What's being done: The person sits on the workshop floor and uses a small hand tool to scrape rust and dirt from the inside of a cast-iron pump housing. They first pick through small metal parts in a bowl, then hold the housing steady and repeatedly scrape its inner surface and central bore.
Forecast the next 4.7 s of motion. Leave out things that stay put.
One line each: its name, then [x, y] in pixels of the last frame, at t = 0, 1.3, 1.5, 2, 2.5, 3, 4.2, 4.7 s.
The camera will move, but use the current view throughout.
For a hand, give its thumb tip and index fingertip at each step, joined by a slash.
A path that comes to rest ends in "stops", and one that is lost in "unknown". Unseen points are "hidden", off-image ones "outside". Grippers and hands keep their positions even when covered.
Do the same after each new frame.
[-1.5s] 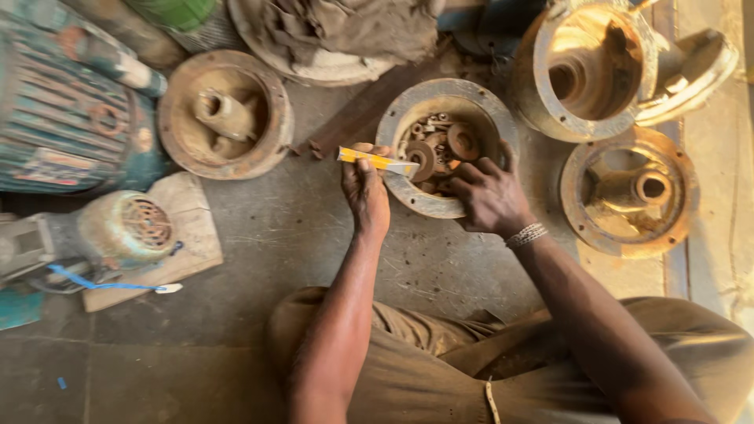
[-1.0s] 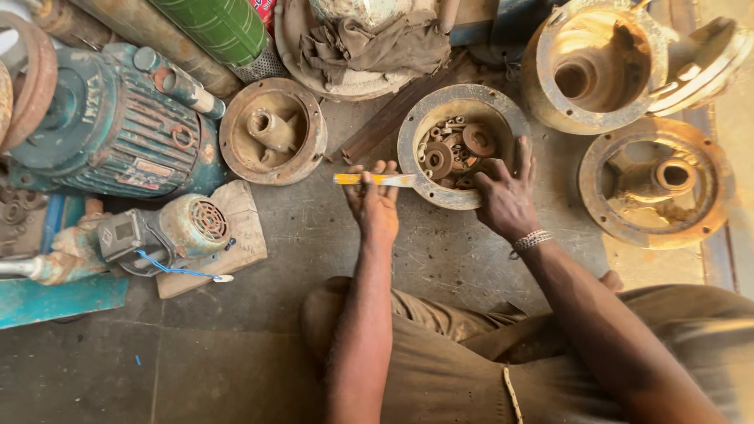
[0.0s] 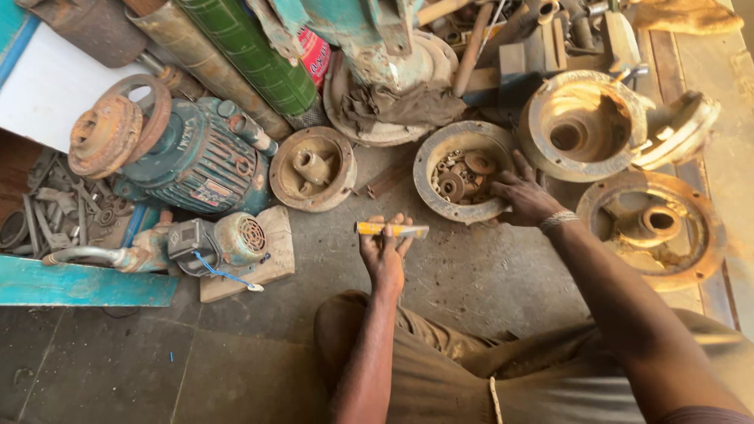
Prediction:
yellow-handled scraper: [391, 230] [420, 173] [418, 175] [415, 171] [402, 175] [416, 174] [413, 173] [408, 177]
left hand: [388, 227]/[382, 220] [427, 173]/[424, 169] [423, 170]/[421, 169] [427, 172]/[419, 169] [416, 174]/[411, 171] [423, 174]/[420, 168] stops
right hand: [491, 223]/[487, 191] [478, 278]/[471, 230] [472, 270]/[465, 224] [479, 286]/[468, 245] [477, 288]/[466, 249] [476, 290]/[464, 252] [473, 295]/[462, 257] [473, 301]/[460, 263]

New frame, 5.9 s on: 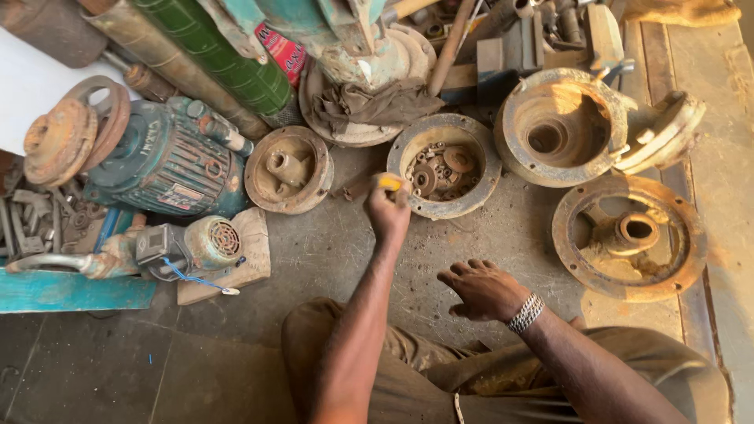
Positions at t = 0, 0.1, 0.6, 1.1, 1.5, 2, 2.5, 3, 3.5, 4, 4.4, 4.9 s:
yellow-handled scraper: [392, 184] [389, 179] [387, 178] [385, 176] [379, 183] [399, 179] [406, 180] [407, 191] [415, 194] [419, 194] [438, 194] [442, 195]
left hand: [401, 178]/[395, 177] [403, 178]/[397, 178] [406, 178]/[397, 174] [396, 181]/[391, 174] [392, 179]/[384, 176] [406, 185]/[399, 179] [421, 183]/[410, 178] [423, 191]/[416, 188] [433, 194]/[420, 188] [441, 191]/[428, 188] [457, 192]/[438, 184] [461, 194]/[447, 193]

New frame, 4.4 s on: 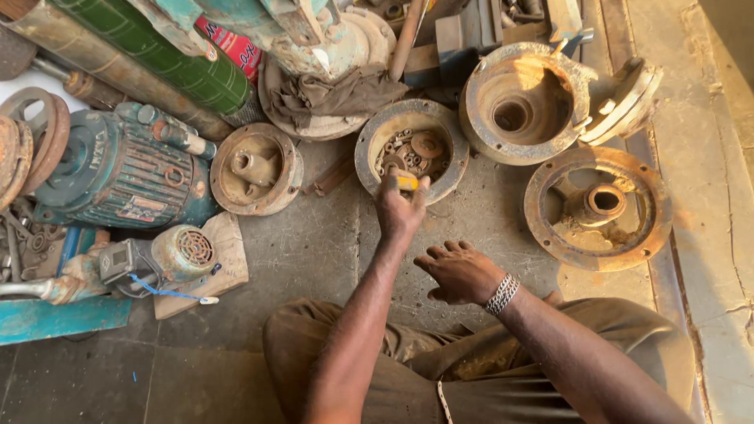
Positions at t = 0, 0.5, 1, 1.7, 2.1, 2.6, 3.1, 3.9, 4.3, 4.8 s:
yellow-handled scraper: [408, 183] [413, 184] [438, 205] [464, 239] [467, 258] [462, 255] [457, 249] [453, 247] [447, 252] [440, 251]
grey flanged housing holding nuts and washers: [411, 152] [411, 152] [411, 152] [411, 152] [411, 152] [411, 152] [411, 152] [411, 152] [406, 154] [414, 172]
left hand: [427, 179]/[408, 173] [432, 181]/[417, 181] [458, 202]/[460, 218] [366, 248]/[369, 248] [376, 247]/[374, 245] [374, 248]/[381, 246] [372, 251]/[368, 235] [372, 253]/[362, 233] [383, 167]/[346, 172] [389, 200]/[349, 195]
right hand: [433, 300]/[417, 261] [434, 298]/[419, 257] [451, 243]/[459, 183] [470, 252]/[475, 241] [474, 267]/[476, 257] [469, 263]/[474, 252] [465, 258]/[471, 245] [463, 251]/[467, 244] [458, 260]/[462, 249] [458, 254]/[456, 245]

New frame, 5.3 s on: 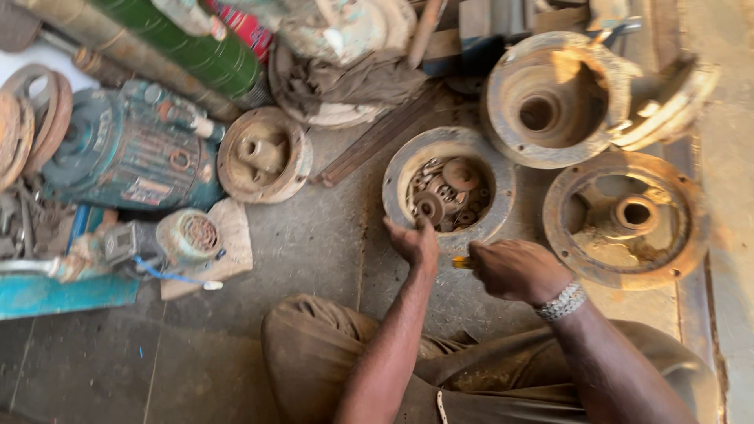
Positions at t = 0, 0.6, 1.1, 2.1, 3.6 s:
yellow-handled scraper: [465, 263] [472, 261] [475, 242] [622, 171] outside
grey flanged housing holding nuts and washers: [448, 186] [436, 170] [434, 171] [439, 174] [536, 237]
rusty spoked ring cover with hub: [624, 219] [624, 219] [624, 219] [673, 209] outside
left hand: [422, 213]/[392, 212] [405, 168]/[385, 147] [394, 181]/[374, 161] [404, 195]/[372, 180] [527, 306]/[467, 274]
right hand: [479, 271]/[482, 257] [478, 278]/[487, 259] [483, 258]/[495, 242] [651, 216]/[711, 178] [734, 188]/outside

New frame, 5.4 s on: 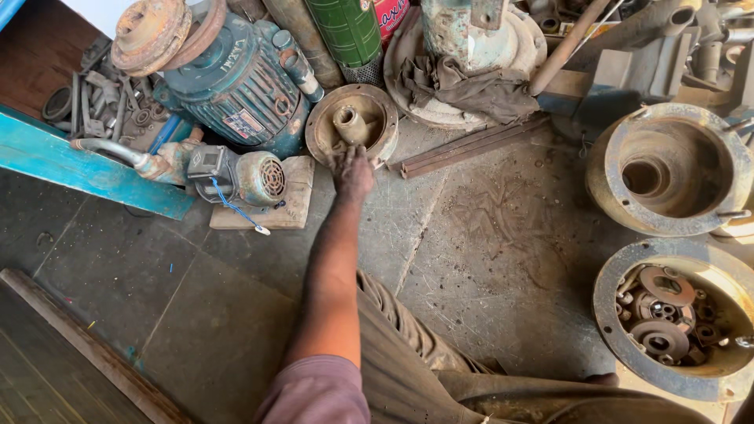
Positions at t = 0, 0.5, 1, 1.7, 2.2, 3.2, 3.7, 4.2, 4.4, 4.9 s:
yellow-handled scraper: hidden hidden hidden [680, 213] [619, 232] hidden hidden hidden [603, 253] [524, 323]
round brown cover with central boss: [351, 127] [350, 181] [374, 225] [529, 291] stops
bunch of rusty metal bars: [474, 146] [474, 146] [474, 146] [474, 146] [492, 155] [266, 319] [142, 265] [175, 242] stops
left hand: [379, 155]/[361, 128] [395, 204]/[376, 181] [431, 247]/[408, 219] [611, 302]/[589, 270] [493, 203]/[474, 163] [274, 348]/[277, 353] [180, 270]/[170, 281] [264, 275]/[241, 268] [318, 242]/[305, 226] [444, 172]/[445, 181]

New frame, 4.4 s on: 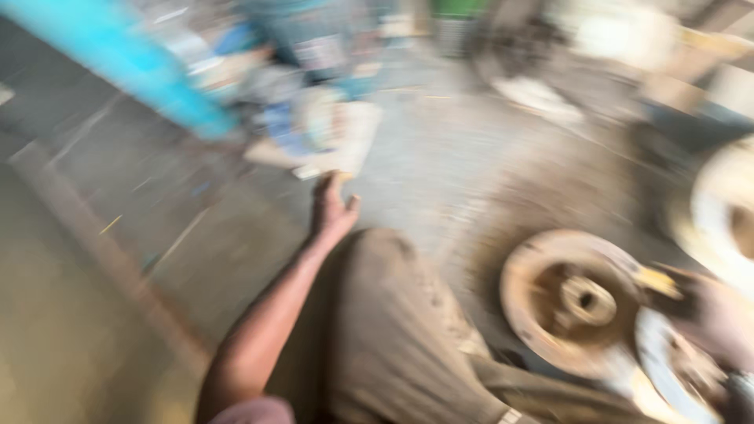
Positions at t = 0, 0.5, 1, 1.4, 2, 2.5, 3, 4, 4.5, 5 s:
yellow-handled scraper: [657, 280] [557, 329] [546, 331] [541, 331] [541, 333] [539, 331] [539, 330] [534, 324] [538, 322] [568, 316]
left hand: [357, 198]/[349, 177] [502, 157]/[499, 166] [590, 173]/[594, 175] [613, 175]/[622, 154] [612, 161]/[622, 146] [612, 139]/[609, 142] [613, 167]/[617, 166] [629, 216]/[626, 204] [623, 216]/[607, 212] [338, 181]/[345, 185]
right hand: [638, 316]/[641, 285] [583, 340]/[578, 338] [567, 342]/[566, 338] [568, 338]/[568, 344] [569, 342]/[572, 350] [564, 335]/[566, 345] [564, 336]/[563, 342] [559, 332]/[564, 341] [556, 327]/[561, 336] [578, 340]/[590, 316]

